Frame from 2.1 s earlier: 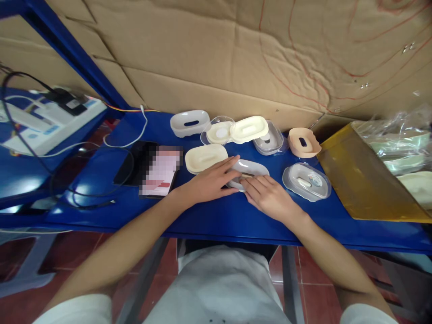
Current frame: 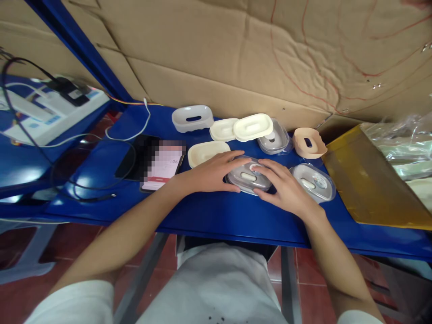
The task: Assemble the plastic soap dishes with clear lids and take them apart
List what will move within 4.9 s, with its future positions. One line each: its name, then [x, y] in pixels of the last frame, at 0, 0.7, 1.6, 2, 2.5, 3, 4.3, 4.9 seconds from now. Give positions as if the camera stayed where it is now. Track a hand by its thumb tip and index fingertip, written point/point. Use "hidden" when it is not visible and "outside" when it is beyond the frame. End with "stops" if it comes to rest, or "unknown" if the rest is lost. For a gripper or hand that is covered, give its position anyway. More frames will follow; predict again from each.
gray slotted soap dish shell: [248, 178] [247, 180] [259, 181] [284, 179] [293, 181] stops
clear plastic lid: [249, 173] [249, 176] [261, 177] [285, 175] [295, 179] stops
clear plastic lid: [275, 135] [275, 135] [275, 135] [275, 135] [272, 136] [270, 141] [241, 186] [246, 165]
cream soap dish tray: [208, 154] [208, 154] [213, 155] [220, 164] [220, 153] [213, 151] [201, 152] [205, 150]
left hand: [238, 191]/[250, 160] [239, 188]/[251, 159] [223, 158]/[225, 139] [227, 177]/[236, 154] [222, 164]/[234, 151] [219, 159]/[231, 147] [222, 156]/[220, 152] [239, 178]/[244, 174]
right hand: [256, 190]/[251, 170] [251, 195]/[248, 164] [257, 192]/[253, 170] [281, 184]/[276, 172] [267, 158]/[264, 147] [298, 136]/[295, 134] [263, 157]/[262, 148] [302, 138]/[296, 143]

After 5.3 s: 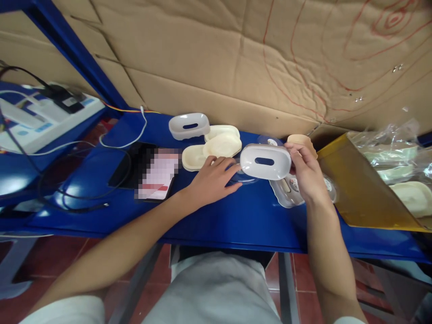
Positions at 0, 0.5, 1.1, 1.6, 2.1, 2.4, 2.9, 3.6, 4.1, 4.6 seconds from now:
gray slotted soap dish shell: [265, 161] [233, 203] [227, 208] [229, 200] [242, 189] [245, 188] [228, 205] stops
clear plastic lid: [244, 176] [247, 168] [247, 168] [247, 168] [247, 168] [247, 168] [247, 168] [251, 158] [237, 169] [235, 157]
cream soap dish tray: [223, 147] [223, 149] [224, 149] [223, 146] [204, 209] [219, 222] hidden hidden hidden hidden
left hand: [238, 179]/[239, 169] [221, 160]/[221, 146] [221, 163]/[219, 149] [221, 163]/[219, 149] [195, 227]/[187, 204] [197, 243]/[206, 225] [213, 224]/[216, 191] [250, 166]/[253, 147] [232, 178]/[234, 162] [229, 168]/[231, 153]
right hand: [291, 147]/[283, 148] [241, 192]/[236, 176] [240, 225]/[224, 200] [239, 217]/[225, 185] [246, 206]/[240, 174] [248, 203]/[246, 170] [238, 224]/[226, 186] [240, 204]/[235, 177] [248, 183]/[245, 165] [237, 194]/[233, 176]

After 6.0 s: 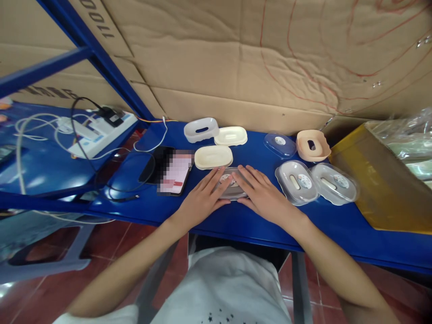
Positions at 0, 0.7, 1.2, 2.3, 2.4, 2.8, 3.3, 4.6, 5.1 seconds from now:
gray slotted soap dish shell: [233, 184] [255, 165] [259, 158] [251, 155] stops
clear plastic lid: [233, 180] [256, 160] [259, 153] [252, 150] stops
peach slotted soap dish shell: [313, 145] [313, 145] [313, 145] [313, 145] [313, 145] [308, 141] [311, 143] [258, 167] [231, 193]
cream soap dish tray: [213, 157] [216, 156] [231, 189] [228, 190] [227, 190] [229, 187] [229, 182] [226, 186] hidden
left hand: [228, 199]/[234, 176] [216, 168]/[220, 161] [230, 183]/[236, 181] [228, 168]/[235, 170] [228, 169]/[236, 170] [235, 205]/[247, 178] [228, 203]/[247, 174] [222, 201]/[222, 166] [225, 208]/[225, 172]
right hand: [240, 197]/[232, 175] [255, 176]/[261, 157] [256, 177]/[246, 163] [247, 182]/[237, 178] [247, 182]/[238, 178] [290, 147]/[293, 140] [302, 151]/[323, 124] [261, 187]/[264, 158] [238, 212]/[228, 194]

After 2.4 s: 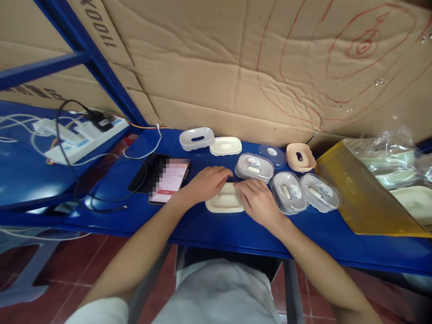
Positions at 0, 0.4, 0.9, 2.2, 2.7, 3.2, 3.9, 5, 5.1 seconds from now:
peach slotted soap dish shell: [300, 157] [296, 153] [298, 155] [251, 175] [226, 200] [226, 198] [229, 197] stops
cream soap dish tray: [225, 199] [226, 196] [225, 190] [223, 193] hidden hidden hidden hidden hidden
left hand: [224, 178]/[231, 179] [231, 215]/[242, 187] [223, 212]/[242, 183] [218, 210]/[218, 175] [220, 217]/[221, 181] [220, 216]/[224, 186] [213, 149]/[214, 134] [218, 213]/[217, 184] [219, 215]/[217, 184]
right hand: [243, 192]/[233, 187] [282, 159]/[284, 153] [292, 162]/[309, 139] [257, 196]/[259, 169] [234, 221]/[224, 203] [232, 221]/[220, 204] [235, 215]/[228, 195] [263, 163]/[268, 149] [266, 162]/[271, 147]

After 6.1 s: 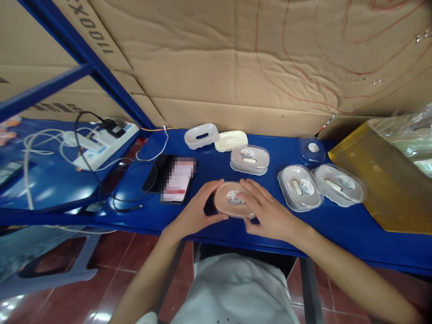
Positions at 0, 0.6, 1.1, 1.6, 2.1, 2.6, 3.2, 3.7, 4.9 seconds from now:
clear plastic lid: [235, 197] [245, 177] [262, 169] [268, 156] stops
clear plastic lid: [313, 150] [312, 149] [313, 143] [279, 164] [265, 166] [266, 172] [269, 172] [268, 173] [237, 194]
peach slotted soap dish shell: [235, 201] [245, 182] [262, 173] [267, 161] stops
gray slotted soap dish shell: [202, 136] [202, 136] [202, 136] [202, 136] [202, 136] [202, 138] [227, 181] [226, 192] [235, 199]
cream soap dish tray: [232, 140] [232, 140] [232, 140] [231, 140] [226, 177] [228, 200] [228, 200] hidden hidden
left hand: [228, 215]/[224, 182] [233, 192]/[235, 167] [254, 183]/[258, 159] [242, 163]/[239, 143] [229, 196]/[234, 189] [209, 154]/[212, 136] [230, 191]/[224, 164] [229, 209]/[224, 179] [230, 216]/[220, 179]
right hand: [249, 217]/[234, 197] [300, 150]/[307, 141] [303, 147]/[314, 138] [271, 169]/[272, 154] [267, 177]/[261, 160] [254, 194]/[241, 180] [257, 190]/[247, 172] [248, 199]/[236, 192] [253, 210]/[243, 182]

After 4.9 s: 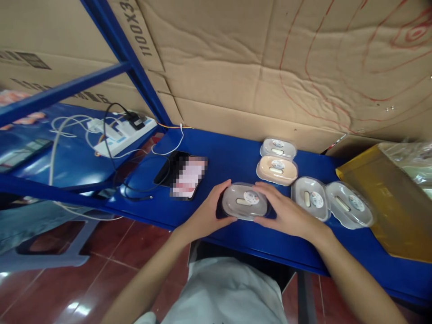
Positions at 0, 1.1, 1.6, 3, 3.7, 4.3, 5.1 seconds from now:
gray slotted soap dish shell: [310, 200] [310, 200] [310, 200] [302, 201] [291, 186] [285, 190] [283, 184]
clear plastic lid: [313, 198] [313, 198] [313, 198] [306, 192] [293, 181] [304, 176] [307, 174]
clear plastic lid: [277, 166] [277, 166] [277, 166] [258, 167] [254, 163] [252, 159] [252, 159]
clear plastic lid: [246, 198] [244, 198] [239, 183] [231, 142] stops
peach slotted soap dish shell: [277, 170] [277, 170] [277, 170] [258, 173] [254, 181] [252, 175] [250, 175]
gray slotted soap dish shell: [244, 202] [243, 202] [239, 187] [231, 146] stops
left hand: [236, 219]/[230, 182] [236, 217]/[235, 185] [234, 197]/[231, 170] [254, 187]/[262, 165] [252, 178]/[253, 172] [254, 183]/[257, 183] [253, 178]/[253, 178]
right hand: [259, 216]/[253, 187] [252, 219]/[245, 191] [253, 210]/[252, 180] [273, 191]/[264, 188] [279, 192]/[282, 170] [291, 174]/[288, 166] [278, 189]/[275, 180]

